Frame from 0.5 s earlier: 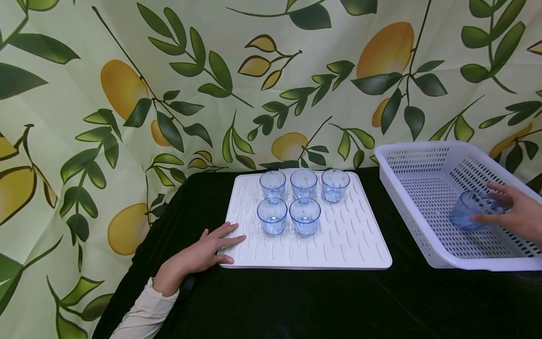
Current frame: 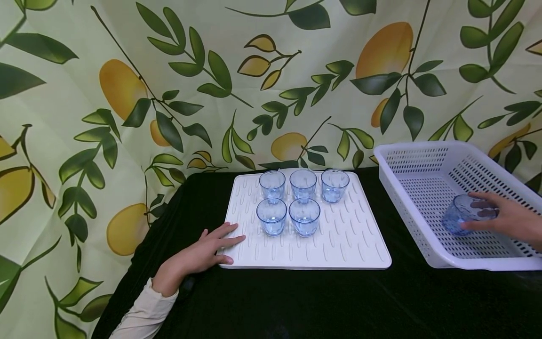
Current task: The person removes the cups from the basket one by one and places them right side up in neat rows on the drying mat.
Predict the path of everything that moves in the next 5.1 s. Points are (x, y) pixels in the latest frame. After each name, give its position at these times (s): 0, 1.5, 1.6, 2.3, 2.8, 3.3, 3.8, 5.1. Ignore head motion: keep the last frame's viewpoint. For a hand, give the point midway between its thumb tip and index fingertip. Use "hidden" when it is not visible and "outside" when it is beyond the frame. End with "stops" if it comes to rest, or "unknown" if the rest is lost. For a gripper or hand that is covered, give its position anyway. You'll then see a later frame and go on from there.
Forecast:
blue transparent cup: (467, 214) (466, 210) (467, 210) (464, 206) (458, 201) (447, 202) (428, 204) (388, 223)
right hand: (475, 212) (474, 204) (473, 203) (471, 198) (462, 193) (448, 194) (425, 200) (385, 220)

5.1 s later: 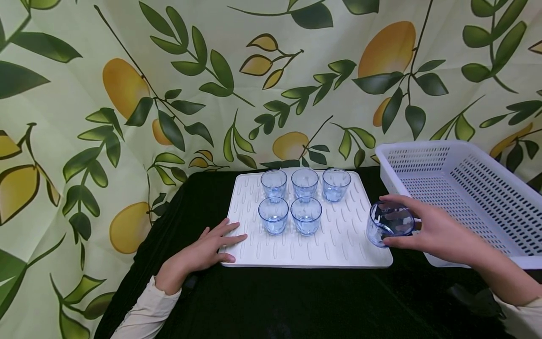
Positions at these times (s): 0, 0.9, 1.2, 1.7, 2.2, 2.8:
blue transparent cup: (390, 222) (372, 221) (367, 220) (353, 217) (347, 215) (345, 215)
right hand: (387, 219) (368, 219) (362, 218) (350, 216) (344, 212) (341, 210)

